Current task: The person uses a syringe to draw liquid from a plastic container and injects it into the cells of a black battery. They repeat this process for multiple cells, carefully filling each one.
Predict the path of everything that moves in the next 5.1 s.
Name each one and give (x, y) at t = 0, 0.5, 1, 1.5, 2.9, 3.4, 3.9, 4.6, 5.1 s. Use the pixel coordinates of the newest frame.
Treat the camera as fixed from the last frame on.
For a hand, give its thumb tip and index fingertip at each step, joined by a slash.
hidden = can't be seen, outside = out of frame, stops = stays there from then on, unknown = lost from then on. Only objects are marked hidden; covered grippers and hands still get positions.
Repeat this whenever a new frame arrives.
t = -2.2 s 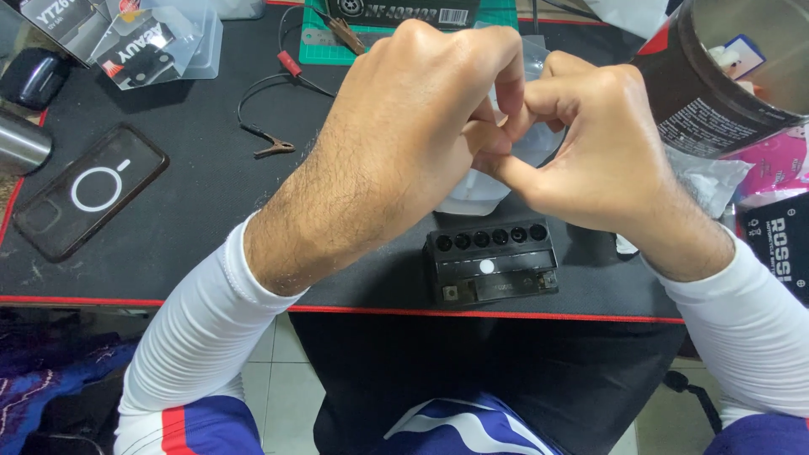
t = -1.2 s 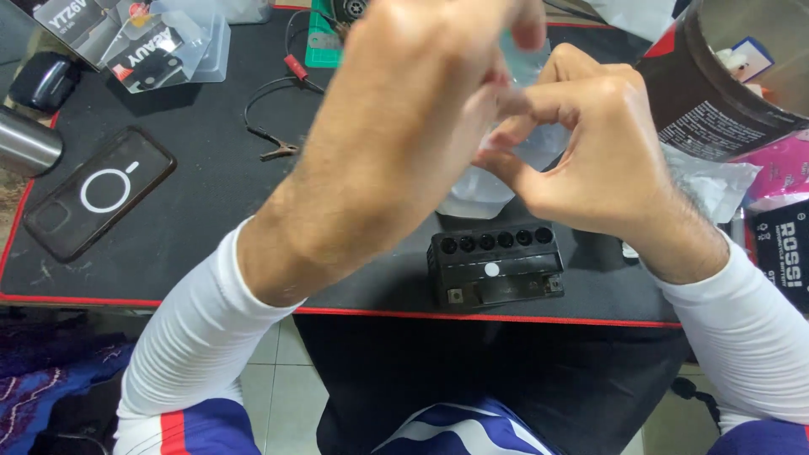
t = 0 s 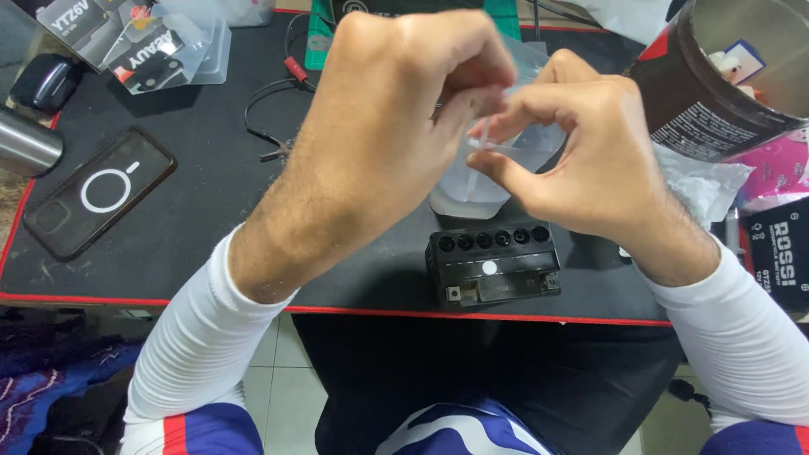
thin clear syringe with needle: (480, 147) (482, 149) (489, 154) (491, 158) (533, 112) (636, 105) (599, 137) (530, 200) (510, 199)
left hand: (497, 81)/(495, 84) (504, 83)/(503, 91) (523, 99)/(510, 102) (517, 77)/(515, 97) (419, 175)/(397, 154) (385, 231)/(392, 221) (386, 247)/(388, 234) (466, 316)/(444, 229) (464, 317)/(442, 229)
right hand: (470, 156)/(489, 136) (464, 161)/(490, 137) (463, 167)/(493, 148) (461, 162)/(495, 144) (507, 110)/(528, 115) (757, 86)/(687, 81) unknown

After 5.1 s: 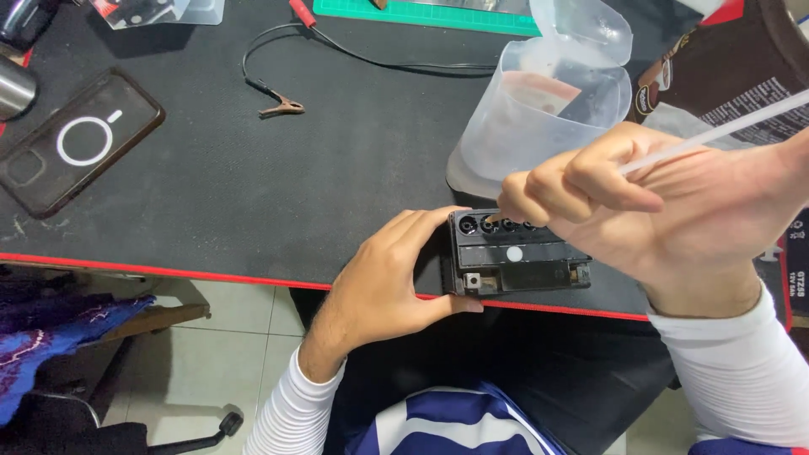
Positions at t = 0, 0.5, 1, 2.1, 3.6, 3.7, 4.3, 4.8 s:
thin clear syringe with needle: (582, 183) (586, 181) (623, 173) (671, 183) (592, 189) (582, 188) (704, 181) (617, 184)
right hand: outside/(651, 198) outside/(645, 186) outside/(677, 181) (802, 161)/(735, 194) (726, 115)/(654, 181) (698, 118)/(643, 180) outside/(774, 192) (739, 125)/(695, 186)

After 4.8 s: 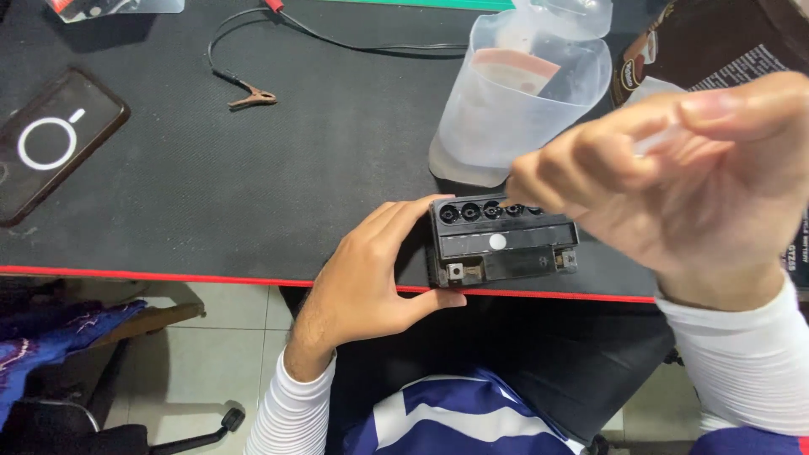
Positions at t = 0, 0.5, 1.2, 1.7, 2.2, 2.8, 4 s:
thin clear syringe with needle: (592, 167) (511, 182) (616, 241) (505, 323) (490, 309) (488, 306) (499, 318)
left hand: (467, 299)/(451, 197) (466, 301)/(446, 197) (452, 303)/(421, 237) (528, 420)/(525, 421) (515, 379)/(514, 387) (513, 373)/(516, 382) (548, 408)/(539, 411)
right hand: (716, 96)/(675, 165) (574, 130)/(585, 177) (662, 300)/(629, 307) (520, 410)/(467, 377) (483, 351)/(454, 336) (487, 347)/(454, 329) (490, 334)/(461, 323)

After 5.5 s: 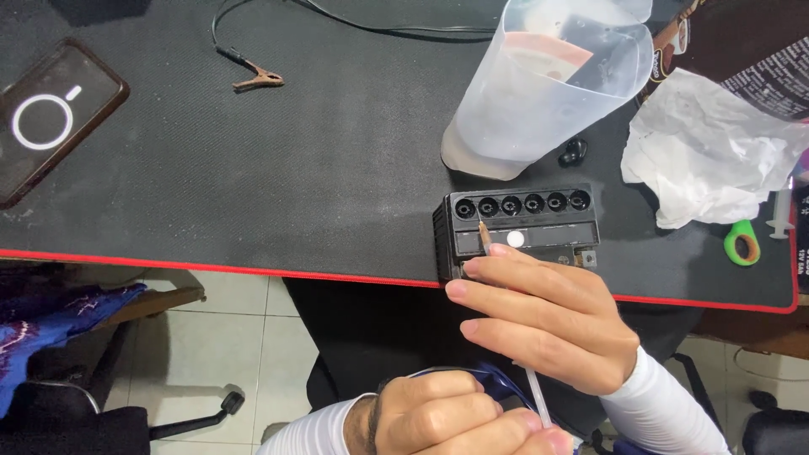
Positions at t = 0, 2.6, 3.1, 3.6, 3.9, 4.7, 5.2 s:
thin clear syringe with needle: (513, 324) (560, 338) (509, 331) (512, 332) (510, 333) (510, 316) (509, 315)
right hand: (492, 326)/(469, 319) (523, 328)/(504, 321) (487, 332)/(461, 326) (495, 342)/(463, 329) (495, 349)/(462, 335) (497, 346)/(466, 328) (492, 342)/(465, 325)

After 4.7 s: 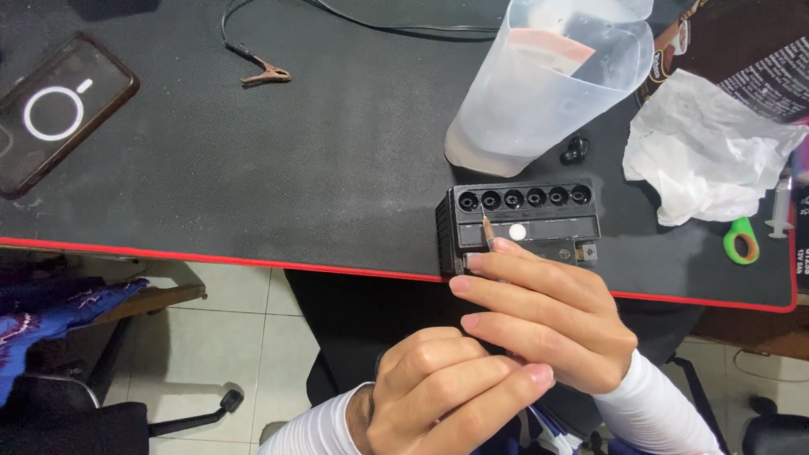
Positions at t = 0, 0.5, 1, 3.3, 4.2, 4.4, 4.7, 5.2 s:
thin clear syringe with needle: (512, 301) (511, 300) (512, 307) (536, 318) (538, 320) (539, 321) (539, 323) (525, 327)
left hand: (514, 368)/(540, 368) (512, 366)/(539, 366) (532, 391)/(545, 387) (506, 447)/outside unknown
right hand: (499, 330)/(468, 313) (494, 326)/(467, 310) (500, 324)/(468, 311) (513, 306)/(488, 302) (508, 303)/(489, 303) (510, 301)/(488, 303) (512, 302)/(490, 306) (496, 314)/(477, 313)

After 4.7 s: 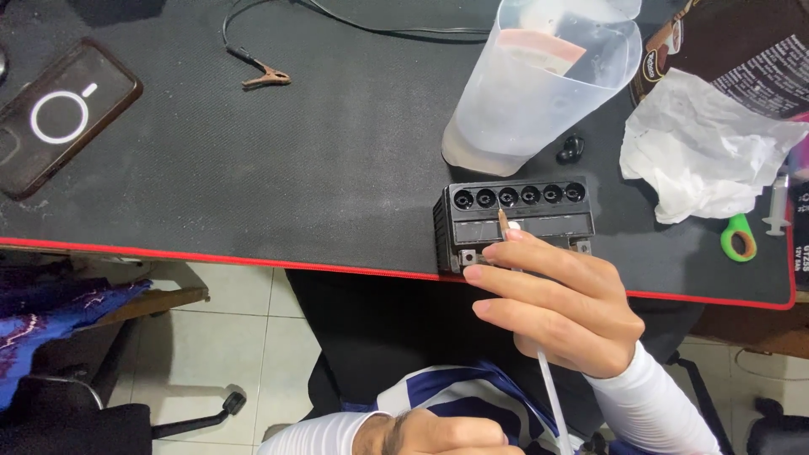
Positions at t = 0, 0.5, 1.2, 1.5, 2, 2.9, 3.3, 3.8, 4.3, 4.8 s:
thin clear syringe with needle: (531, 316) (520, 321) (505, 320) (500, 302) (527, 299) (522, 300) (525, 305) (530, 314) (529, 314) (537, 323)
right hand: (504, 296)/(483, 300) (488, 307)/(470, 307) (486, 323)/(458, 315) (493, 338)/(455, 316) (520, 329)/(484, 312) (513, 324)/(480, 308) (513, 317)/(481, 308) (515, 307)/(480, 302) (509, 302)/(480, 301) (517, 307)/(488, 312)

